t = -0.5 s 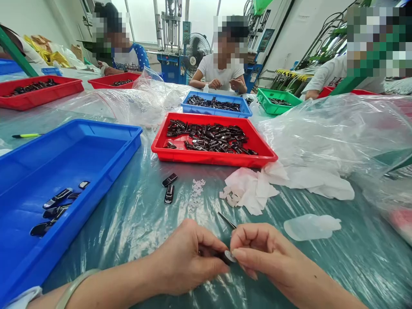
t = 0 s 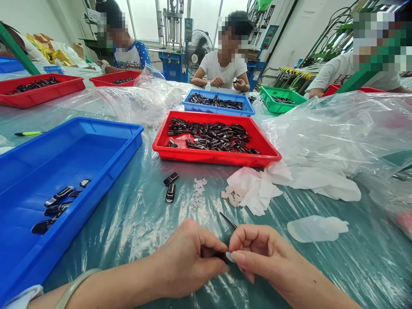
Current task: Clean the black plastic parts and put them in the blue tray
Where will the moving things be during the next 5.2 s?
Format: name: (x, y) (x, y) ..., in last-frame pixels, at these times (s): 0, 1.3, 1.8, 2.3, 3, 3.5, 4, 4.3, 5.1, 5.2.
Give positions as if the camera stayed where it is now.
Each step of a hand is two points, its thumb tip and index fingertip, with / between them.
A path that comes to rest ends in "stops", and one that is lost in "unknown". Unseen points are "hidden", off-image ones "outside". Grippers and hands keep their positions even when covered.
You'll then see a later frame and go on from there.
black plastic part: (223, 257) (223, 255) (188, 222) (38, 211) hidden hidden hidden hidden hidden hidden
black plastic part: (171, 193) (171, 193) (171, 193) (171, 193) (170, 192) (189, 223) (197, 232) (198, 232) (201, 237) (200, 236)
left hand: (223, 266)/(229, 280) (221, 263)/(230, 274) (185, 229)/(180, 244) (40, 206)/(58, 206) (179, 195)/(174, 191) (200, 209)/(192, 211) (211, 225)/(201, 221) (210, 225)/(202, 219) (212, 239)/(206, 226) (214, 237)/(208, 222)

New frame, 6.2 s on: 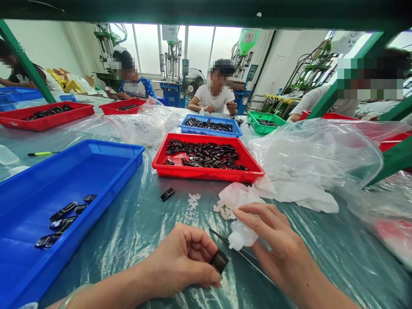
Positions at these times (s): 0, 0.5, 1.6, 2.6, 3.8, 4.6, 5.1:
black plastic part: (218, 263) (219, 265) (219, 270) (221, 275) (222, 278) (222, 279) (217, 263)
translucent squeeze bottle: (245, 233) (239, 240) (243, 247) (245, 252) (242, 250) (245, 253) (260, 221)
left hand: (226, 281)/(220, 262) (223, 281)/(221, 262) (225, 289)/(223, 267) (225, 294)/(224, 278) (226, 296)/(226, 280) (226, 295)/(227, 279) (227, 288)/(218, 263)
right hand: (258, 229)/(233, 213) (255, 232)/(230, 221) (254, 237)/(232, 231) (254, 249)/(231, 240) (256, 237)/(231, 235) (257, 241)/(234, 240) (252, 225)/(253, 213)

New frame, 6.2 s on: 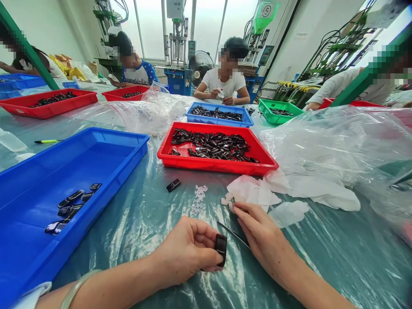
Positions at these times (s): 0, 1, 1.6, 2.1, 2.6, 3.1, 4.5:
black plastic part: (221, 249) (225, 266) (224, 261) (222, 260) (222, 261) (223, 258) (224, 263)
small white pad: hidden (232, 207) (235, 244) (230, 251) (226, 258) (225, 253) (226, 252)
left hand: (227, 261)/(228, 250) (221, 274)/(232, 272) (226, 271)/(232, 268) (223, 269)/(234, 272) (225, 269)/(234, 277) (225, 274)/(229, 273) (227, 278)/(234, 273)
right hand: (244, 218)/(230, 211) (238, 211)/(233, 212) (249, 247)/(234, 246) unknown

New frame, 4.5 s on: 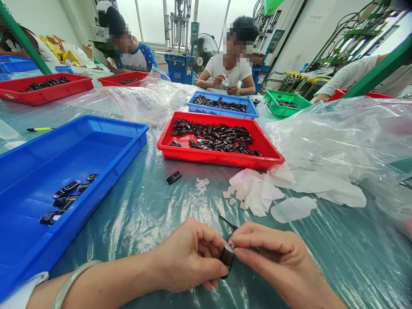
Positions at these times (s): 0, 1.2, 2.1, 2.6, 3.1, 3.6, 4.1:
black plastic part: (227, 259) (223, 261) (190, 211) (61, 184) hidden hidden hidden
black plastic part: (173, 178) (173, 178) (173, 178) (173, 178) (185, 183) (198, 188) (219, 212)
left hand: (229, 274)/(236, 269) (229, 272)/(235, 271) (184, 220)/(202, 201) (59, 187)/(67, 182) (172, 186)/(176, 187) (197, 193)/(202, 190) (219, 198)/(223, 209)
right hand: (233, 247)/(227, 251) (235, 257)/(224, 250) unknown

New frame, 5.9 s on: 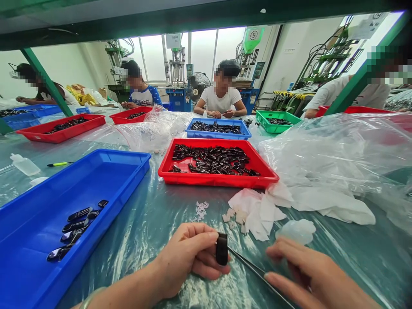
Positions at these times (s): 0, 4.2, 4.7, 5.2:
black plastic part: (221, 249) (240, 296) (241, 300) (237, 292)
metal tweezers: (261, 274) hidden (330, 301) (315, 276)
left hand: (221, 230)/(223, 242) (242, 298)/(248, 303) (241, 303)/(246, 292) (245, 296)/(245, 288)

